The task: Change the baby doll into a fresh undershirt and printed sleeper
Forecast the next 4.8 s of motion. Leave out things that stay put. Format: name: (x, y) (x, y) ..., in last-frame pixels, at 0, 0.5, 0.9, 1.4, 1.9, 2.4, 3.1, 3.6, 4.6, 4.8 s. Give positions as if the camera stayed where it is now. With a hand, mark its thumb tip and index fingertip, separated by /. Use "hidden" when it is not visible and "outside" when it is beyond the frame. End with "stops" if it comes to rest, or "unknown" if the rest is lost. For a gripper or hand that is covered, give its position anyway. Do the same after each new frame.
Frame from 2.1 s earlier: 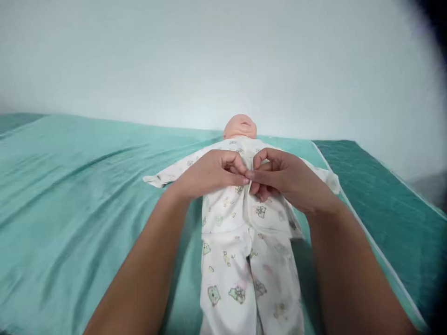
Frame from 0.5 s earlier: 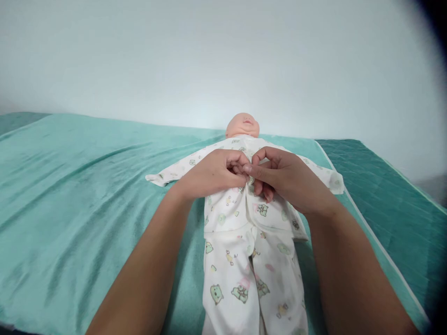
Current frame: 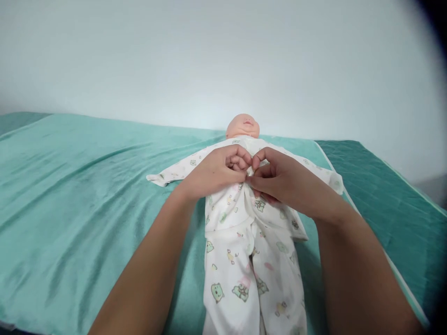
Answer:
bear-print baby shirt: (247, 193) (247, 192) (248, 192) (248, 192) (249, 186) (248, 185) (249, 178) (246, 170) stops
left hand: (241, 177)/(250, 169) (244, 175)/(247, 166) (256, 176)/(250, 167) (258, 182)/(247, 171) (247, 149)/(245, 148) (254, 152)/(255, 156) (221, 151)/(223, 145) (172, 183)/(169, 164) (160, 178)/(146, 165) (158, 173)/(149, 170)
right hand: (250, 181)/(254, 175) (251, 176)/(253, 174) (253, 167)/(251, 170) (252, 170)/(249, 171) (262, 155)/(259, 158) (256, 153)/(249, 143) (280, 158)/(280, 148) (330, 197)/(331, 182) (339, 203)/(334, 187) (340, 203)/(334, 187)

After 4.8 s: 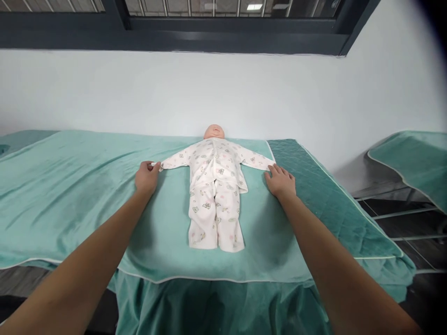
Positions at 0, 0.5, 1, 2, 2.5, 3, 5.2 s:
bear-print baby shirt: (215, 159) (215, 159) (215, 159) (206, 164) (206, 164) (203, 166) (204, 150)
left hand: (158, 164)/(151, 164) (150, 162)/(149, 164) (153, 165)/(149, 163) (192, 233)/(193, 212) (195, 254)/(199, 249) (188, 189)/(187, 184) unknown
right hand: (268, 173)/(269, 166) (268, 173)/(269, 166) (267, 173)/(269, 166) (233, 243)/(234, 215) (234, 248)/(228, 242) (245, 185)/(244, 185) unknown

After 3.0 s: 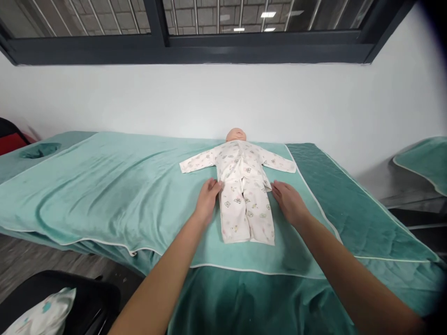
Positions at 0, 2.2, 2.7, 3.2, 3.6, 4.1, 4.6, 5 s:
bear-print baby shirt: (240, 161) (288, 139) (288, 139) (288, 139) (288, 139) (252, 130) (242, 141) (243, 137)
white sleeper with teal prints: (45, 315) hidden (260, 203) (319, 183) (319, 188) (330, 201) stops

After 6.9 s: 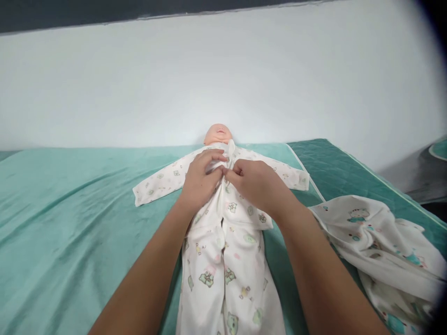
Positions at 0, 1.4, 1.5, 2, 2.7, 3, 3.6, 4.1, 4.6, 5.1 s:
baby doll: (219, 135) (219, 135) (219, 135) (219, 135) (219, 135) (219, 135) (219, 135) (220, 153) (223, 171) (231, 170)
bear-print baby shirt: (223, 192) (218, 193) (219, 194) (231, 187) (193, 182) (255, 179) (182, 201) (181, 200) (183, 199) (193, 198)
left hand: (220, 169)/(227, 162) (225, 169)/(228, 181) (224, 167)/(231, 178) (214, 157)/(215, 171) (191, 164)/(194, 155) (179, 166)/(186, 158) (174, 167)/(183, 161) (173, 168)/(177, 159) (168, 171)/(178, 161) (181, 173)/(185, 162)
right hand: (228, 173)/(240, 184) (228, 178)/(230, 184) (228, 177)/(230, 183) (241, 158)/(245, 165) unknown

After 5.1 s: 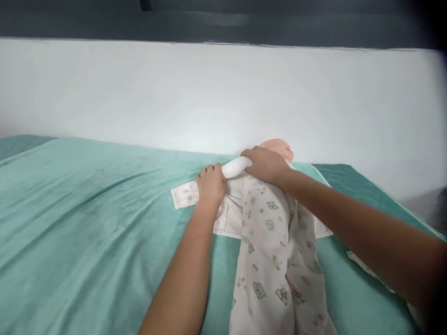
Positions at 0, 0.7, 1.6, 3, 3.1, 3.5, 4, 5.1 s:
baby doll: (267, 182) (263, 165) (257, 162) (250, 161) (250, 160) (242, 152) (239, 151) (252, 174)
bear-print baby shirt: (229, 205) (228, 214) (307, 209) (309, 202) (310, 200) (307, 197) (319, 209) (319, 209)
bear-print baby pants: (281, 259) (281, 259) (281, 259) (281, 259) (281, 259) (281, 259) (281, 259) (264, 245)
left hand: (219, 179)/(222, 169) (224, 173)/(227, 165) (299, 178)/(295, 173) (297, 174)/(294, 168) (296, 173)/(293, 165) (284, 163)/(281, 155) (287, 167)/(279, 156) (266, 167)/(255, 176)
right hand: (251, 166)/(243, 159) (294, 175)/(293, 168) (311, 176)/(301, 169) (312, 173)/(306, 173) (314, 172)/(308, 172) (319, 169)/(316, 168) (333, 171)/(330, 163) (264, 184)/(265, 176)

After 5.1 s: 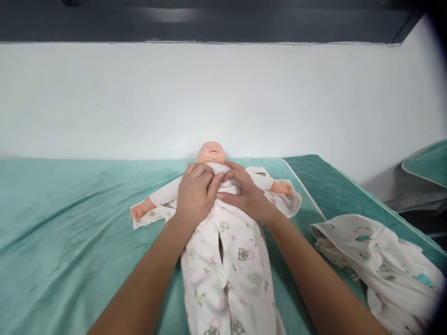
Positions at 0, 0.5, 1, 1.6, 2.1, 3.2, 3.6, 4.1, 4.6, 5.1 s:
bear-print baby pants: (227, 261) outside outside (228, 290) (230, 317) outside hidden hidden hidden hidden
left hand: (220, 176)/(214, 185) (197, 203)/(194, 209) (189, 269)/(189, 254) (209, 206)/(197, 207) (213, 239)/(200, 245) outside/(201, 328) unknown
right hand: (219, 195)/(224, 184) (252, 201)/(248, 209) (257, 267)/(262, 256) (239, 208)/(255, 218) (243, 216)/(252, 220) outside unknown

